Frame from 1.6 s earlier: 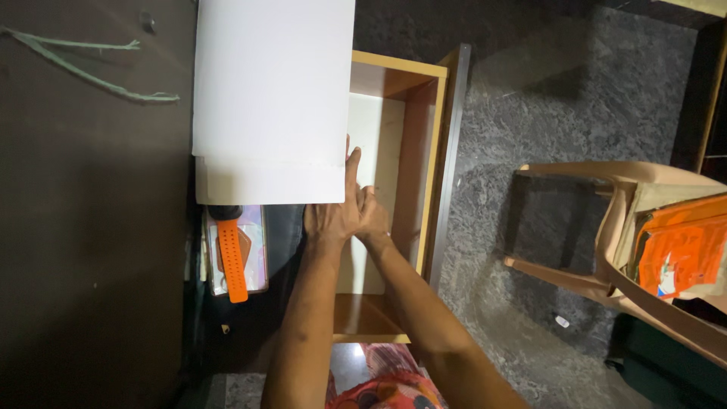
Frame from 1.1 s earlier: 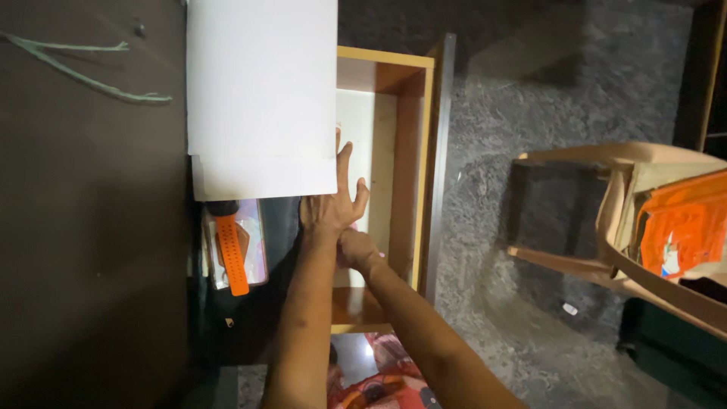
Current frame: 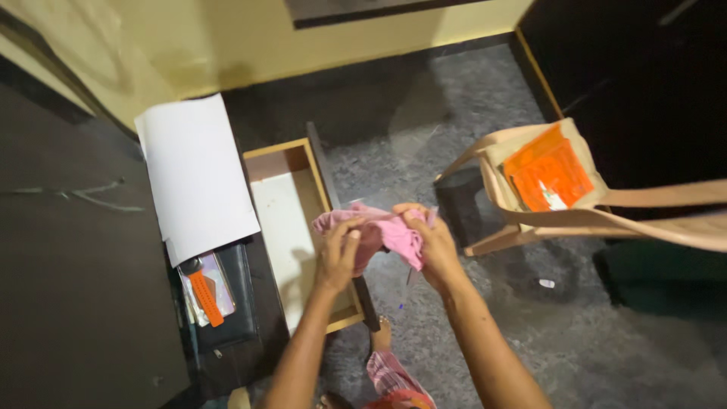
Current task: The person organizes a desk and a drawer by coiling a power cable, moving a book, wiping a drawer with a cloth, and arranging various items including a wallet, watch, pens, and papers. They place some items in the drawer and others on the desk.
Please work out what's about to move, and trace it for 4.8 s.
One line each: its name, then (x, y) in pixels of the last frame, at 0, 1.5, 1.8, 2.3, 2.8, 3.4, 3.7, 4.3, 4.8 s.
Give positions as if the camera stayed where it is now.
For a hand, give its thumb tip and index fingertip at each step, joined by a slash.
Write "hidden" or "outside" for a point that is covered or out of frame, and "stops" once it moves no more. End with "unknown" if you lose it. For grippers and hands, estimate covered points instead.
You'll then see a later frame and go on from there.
pink cloth: (381, 235) (646, 274) (662, 262) (662, 262) (662, 262) (662, 262) hidden hidden hidden
black wallet: (231, 298) (231, 298) (231, 298) (231, 298) (231, 298) (231, 298) (231, 298) (231, 298) (259, 253)
blue-capped pen: hidden hidden hidden (603, 202) (370, 250) (288, 270) (244, 272) (238, 235) (235, 235)
pink pen: hidden outside outside (579, 218) (370, 264) (293, 282) (254, 281) (254, 244) (249, 245)
watch with orange strap: (200, 284) (200, 284) (200, 284) (200, 284) (200, 284) (200, 284) (200, 284) (200, 284) (216, 241)
phone in lilac case: (208, 290) (208, 290) (208, 290) (208, 290) (208, 290) (208, 290) (208, 290) (208, 290) (217, 247)
left hand: (355, 232)/(361, 223) outside (684, 227)/(694, 233) (571, 227)/(573, 226) (369, 278)/(370, 278) (293, 296)/(291, 290) (260, 291)/(253, 283) (260, 255)/(234, 244) (250, 251)/(229, 237)
right hand: (408, 214)/(397, 211) outside outside (614, 201)/(583, 202) (369, 252)/(360, 248) (288, 281)/(290, 282) (293, 267)/(293, 260) (280, 274)/(284, 263) (267, 278)/(271, 277)

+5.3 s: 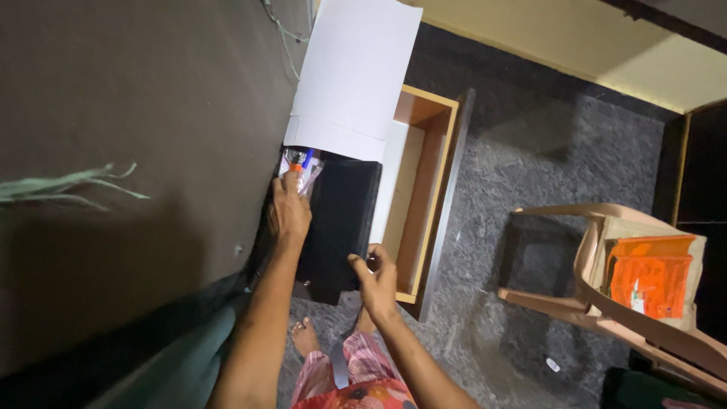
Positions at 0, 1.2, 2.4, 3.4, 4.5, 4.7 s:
black wallet: (338, 225) (372, 221) (363, 224) stops
single white paper sheet: (352, 74) (352, 74) (352, 74) (352, 74) (352, 74) (348, 46)
blue-capped pen: (306, 166) (314, 189) stops
pink pen: (311, 177) (341, 232) (309, 190) stops
watch with orange strap: (295, 166) (288, 179) stops
phone in lilac case: (294, 177) (278, 186) stops
left hand: (306, 196)/(294, 171) (344, 235)/(323, 217) (332, 230)/(326, 211) (329, 228)/(321, 214) (377, 129)/(366, 109) (379, 123)/(367, 109)
right hand: (353, 259)/(357, 259) (379, 249)/(384, 239) (350, 185)/(353, 184) (363, 119)/(375, 117) (376, 142)/(376, 128) (376, 144)/(375, 127)

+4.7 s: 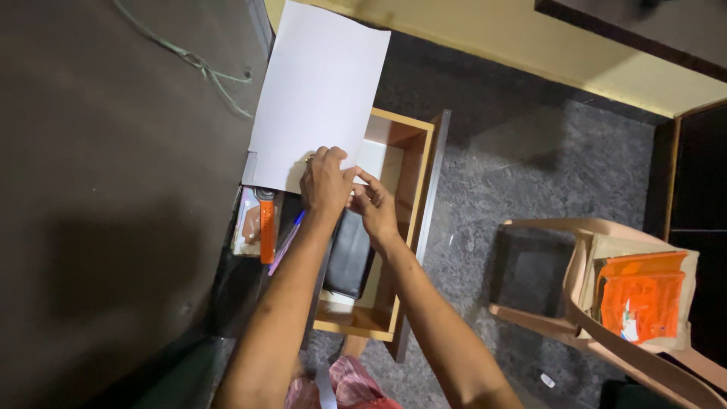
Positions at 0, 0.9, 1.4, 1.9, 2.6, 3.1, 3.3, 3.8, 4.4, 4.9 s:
single white paper sheet: (318, 97) (330, 81) (402, 279) (545, 250) (717, 206) (716, 140) (702, 132) (670, 147) (672, 145) (651, 124)
black keyboard: hidden hidden outside outside outside outside outside outside (725, 54) (716, 61)
left hand: (355, 170)/(342, 157) (340, 168)/(339, 163) (385, 330)/(396, 339) (503, 273)/(512, 268) outside outside (717, 83)/outside (655, 66)/outside (669, 64)/outside (677, 64)/outside
right hand: (355, 189)/(354, 170) (378, 196)/(375, 186) (438, 269)/(421, 251) (610, 311)/(616, 286) outside outside outside outside outside (722, 138)/(726, 140)

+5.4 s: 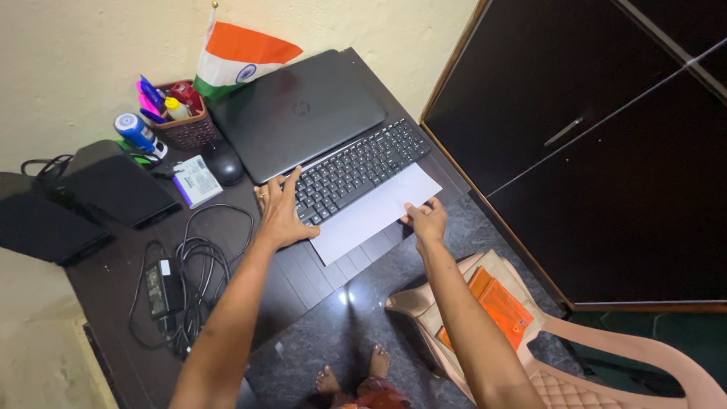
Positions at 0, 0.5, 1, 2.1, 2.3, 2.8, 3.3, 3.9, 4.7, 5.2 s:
single white paper sheet: (375, 212) (374, 213) (372, 212) (347, 159) stops
black keyboard: (359, 172) (359, 170) (357, 169) (328, 115) stops
left hand: (317, 232)/(296, 168) (315, 228)/(295, 169) (317, 228)/(295, 171) (332, 391)/(328, 383) outside outside outside outside outside outside
right hand: (408, 204)/(417, 198) (408, 205)/(425, 195) (407, 209)/(437, 193) (329, 366)/(321, 360) outside outside outside outside outside outside

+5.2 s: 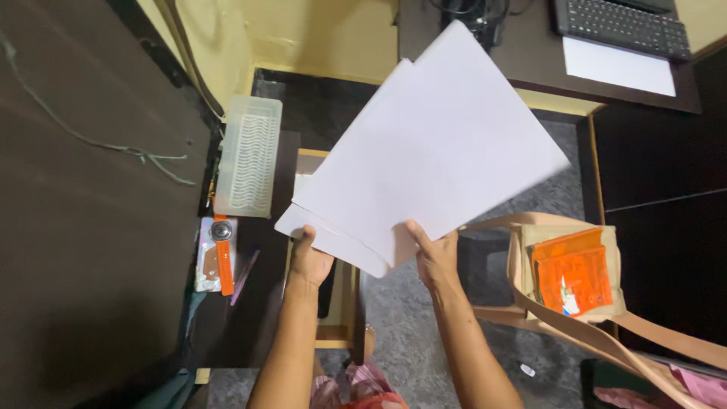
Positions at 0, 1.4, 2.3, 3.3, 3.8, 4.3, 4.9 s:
stack of white papers: (420, 157) (366, 228) (325, 260) (303, 250) stops
translucent plastic tray: (249, 157) (249, 157) (249, 157) (250, 140) (269, 141) (342, 219) (320, 269)
left hand: (307, 229)/(325, 206) (306, 293)/(307, 273) (299, 291)/(298, 276) (302, 292)/(301, 269) (302, 294)/(301, 272) (304, 293)/(297, 262) (305, 295)/(299, 264)
right hand: (408, 227)/(422, 203) (373, 240)/(380, 237) (339, 265)/(346, 254) (277, 188)/(287, 199) (304, 190)/(299, 196) (358, 271)/(362, 277) (332, 316)/(341, 318)

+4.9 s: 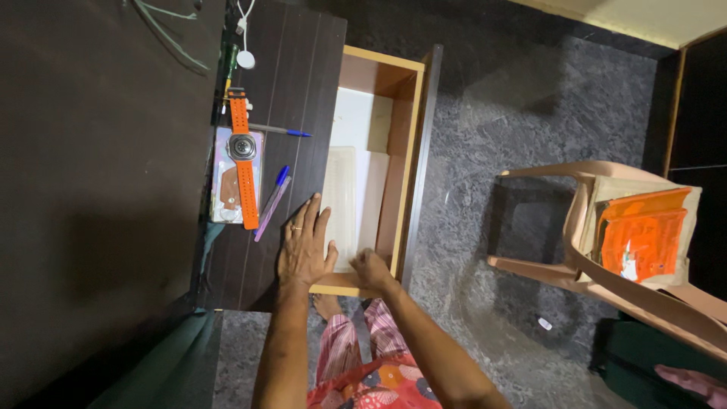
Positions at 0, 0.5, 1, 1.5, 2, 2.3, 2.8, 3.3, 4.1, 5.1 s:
blue-capped pen: (274, 197) (274, 197) (260, 204) (270, 160) (267, 125) (310, 113) (360, 146) (361, 134) (368, 107) (356, 120)
pink pen: (273, 209) (273, 209) (259, 214) (261, 166) (259, 126) (307, 106) (369, 130) (366, 123) (364, 103) (326, 114)
grey pen with blue cap: (279, 131) (279, 131) (279, 131) (279, 131) (274, 127) (309, 120) (362, 137) (361, 129) (373, 104) (357, 111)
left hand: (332, 244)/(326, 207) (323, 231)/(313, 206) (317, 233)/(307, 219) (312, 228)/(298, 208) (313, 224)/(299, 205) (310, 222)/(298, 203) (312, 195)/(307, 181) (311, 162)/(301, 154) (316, 170)/(307, 166) (316, 216)/(303, 186)
right hand: (351, 260)/(361, 261) (344, 198)/(343, 193) (279, 194)/(263, 186) (289, 160)/(278, 152) (272, 123)/(276, 114) (315, 132)/(322, 138) (358, 142)/(355, 132) (355, 145)/(357, 141) (369, 122)/(364, 101) (257, 185)/(273, 156)

